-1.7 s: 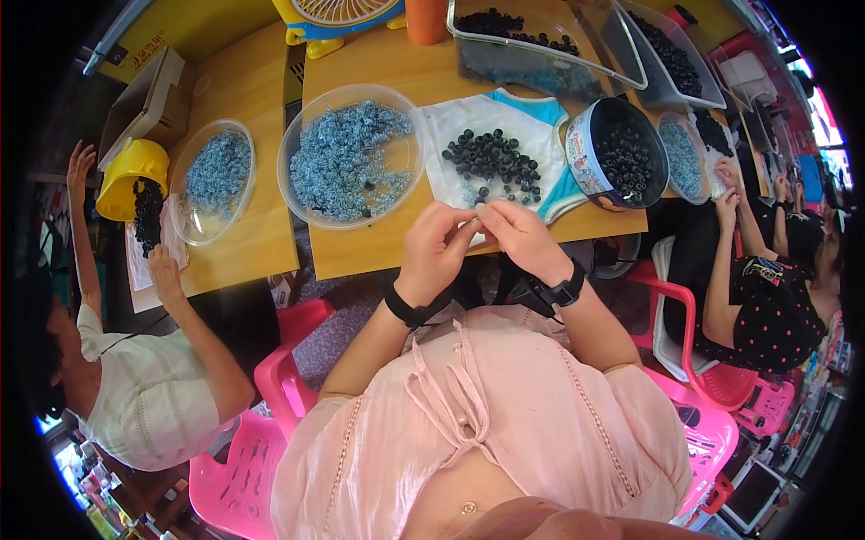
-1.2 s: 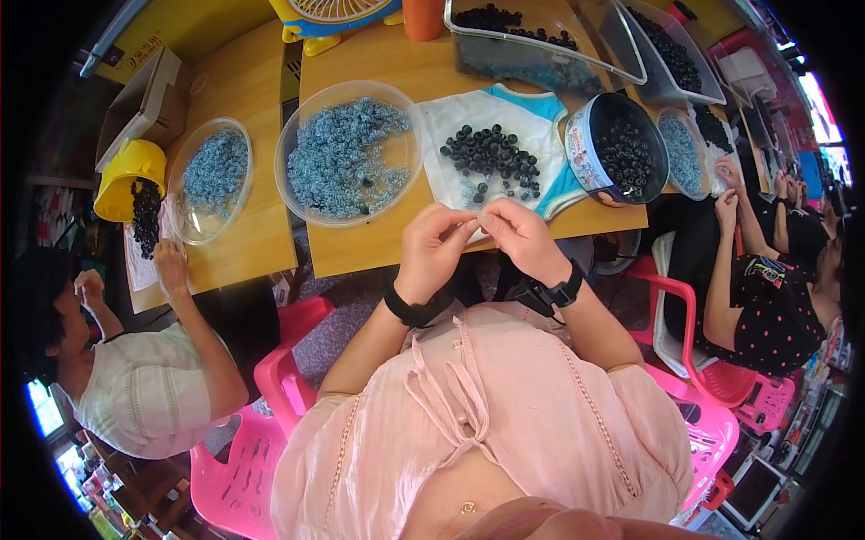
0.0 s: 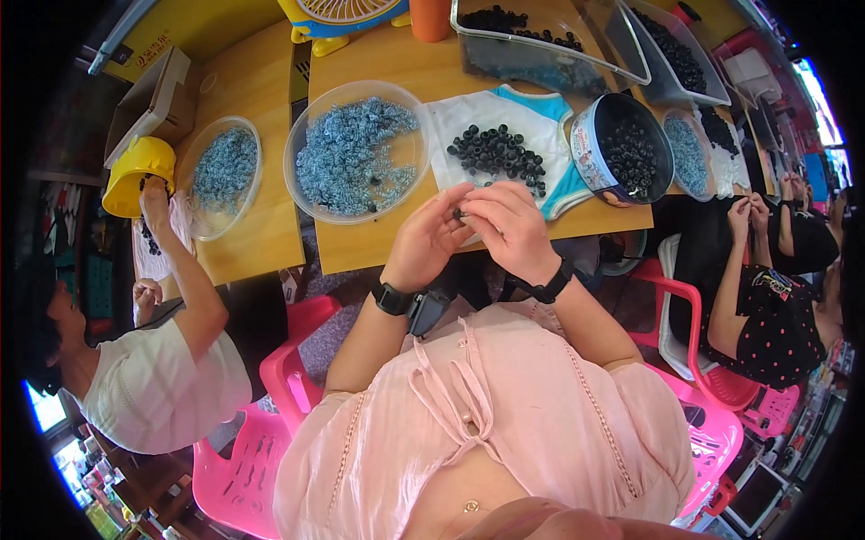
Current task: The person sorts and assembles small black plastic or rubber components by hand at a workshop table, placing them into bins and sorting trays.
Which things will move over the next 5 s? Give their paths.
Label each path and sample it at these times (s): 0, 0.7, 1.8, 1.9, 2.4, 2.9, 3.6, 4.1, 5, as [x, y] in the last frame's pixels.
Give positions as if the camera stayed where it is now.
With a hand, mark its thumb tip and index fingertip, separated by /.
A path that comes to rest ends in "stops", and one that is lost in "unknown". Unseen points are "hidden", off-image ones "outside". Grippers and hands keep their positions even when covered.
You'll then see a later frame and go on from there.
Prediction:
small black round cap: [458, 213] [461, 211] [456, 202] [458, 199] [448, 197] [458, 208] [471, 213] [471, 219] [472, 222]
left hand: [437, 193]/[467, 186] [457, 210]/[467, 190] [442, 203]/[457, 194] [440, 199]/[456, 192] [435, 191]/[459, 182] [464, 215]/[462, 191] [470, 224]/[469, 203] [470, 231]/[474, 209] [472, 230]/[479, 213]
right hand: [475, 214]/[472, 203] [475, 224]/[467, 211] [483, 171]/[480, 168] [478, 170]/[476, 167] [481, 169]/[478, 166] [480, 208]/[472, 196] [485, 217]/[478, 205] [487, 221]/[481, 212] [488, 223]/[481, 217]

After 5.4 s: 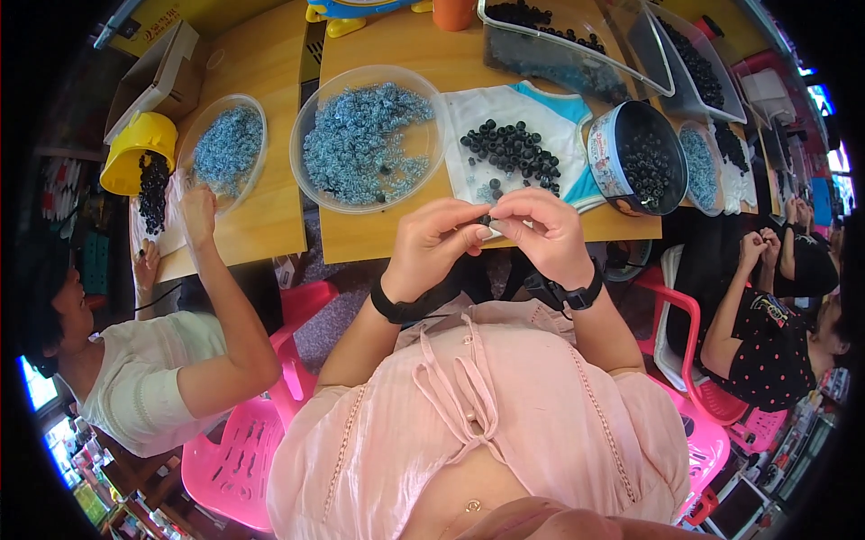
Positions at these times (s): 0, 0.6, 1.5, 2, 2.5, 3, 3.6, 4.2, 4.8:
small black round cap: [485, 220] [485, 224] [526, 219] hidden hidden hidden hidden hidden hidden
small black round cap: hidden hidden hidden hidden [533, 160] [482, 212] [472, 210] [483, 225] [482, 231]
left hand: [484, 230]/[489, 210] [485, 233]/[490, 211] [492, 244]/[495, 219] [471, 211]/[475, 196] [469, 211]/[473, 201] [471, 209]/[486, 212] [473, 222]/[475, 201] [481, 235]/[488, 214] [485, 237]/[493, 214]
right hand: [501, 223]/[498, 211] [501, 225]/[498, 213] [536, 216]/[525, 217] [627, 166]/[630, 149] [537, 166]/[534, 158] [491, 221]/[484, 204] [503, 222]/[502, 212] [494, 228]/[493, 223] [496, 225]/[490, 223]

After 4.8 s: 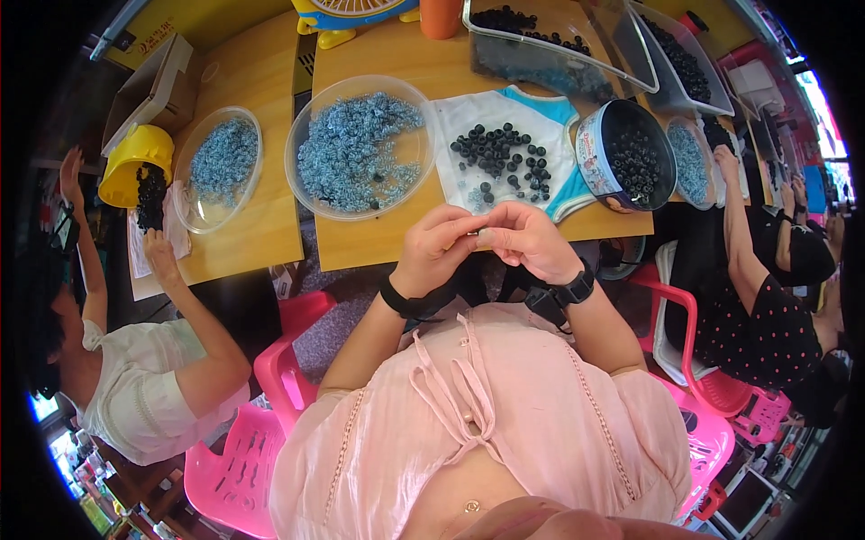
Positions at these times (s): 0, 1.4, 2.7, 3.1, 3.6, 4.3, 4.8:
small black round cap: [474, 234] [475, 212] [489, 231] [489, 233] hidden hidden hidden
small black round cap: hidden hidden hidden hidden hidden [500, 190] [460, 214]
left hand: [478, 240]/[485, 217] [475, 222]/[473, 203] [488, 242]/[490, 222] [492, 243]/[492, 222] [469, 220]/[468, 203] [469, 218]/[472, 210] [458, 218]/[467, 209]
right hand: [488, 228]/[482, 225] [495, 212]/[491, 204] [496, 223]/[487, 235] [497, 225]/[492, 230] [623, 149]/[627, 135] [509, 199]/[505, 181] [526, 187]/[523, 174]

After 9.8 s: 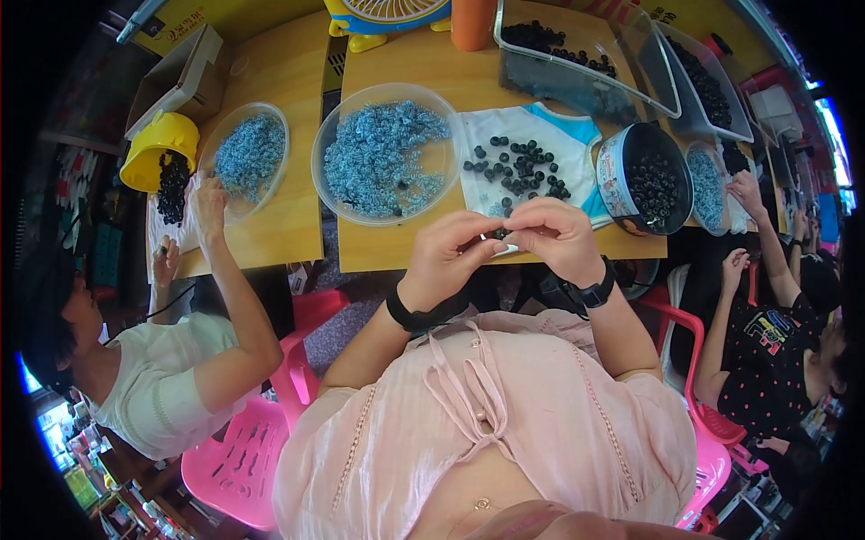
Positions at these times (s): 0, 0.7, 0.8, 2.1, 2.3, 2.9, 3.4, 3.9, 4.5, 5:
small black round cap: hidden hidden hidden [539, 169] [501, 223] [478, 215] [476, 214] [482, 220] [483, 224] [488, 236]
left hand: [501, 247]/[501, 224] [502, 253]/[509, 230] [501, 254]/[509, 232] [481, 224]/[485, 216] [486, 227]/[493, 218] [472, 220]/[485, 207] [470, 219]/[480, 202] [481, 229]/[489, 211] [485, 233]/[491, 216] [492, 248]/[494, 236]
right hand: [512, 237]/[510, 224] [514, 239]/[503, 238] [511, 240]/[500, 242] [547, 175]/[552, 168] [510, 230]/[509, 213] [524, 164]/[519, 162] [523, 168]/[525, 164] [532, 231]/[530, 224] [534, 217]/[531, 209] [500, 239]/[493, 228]

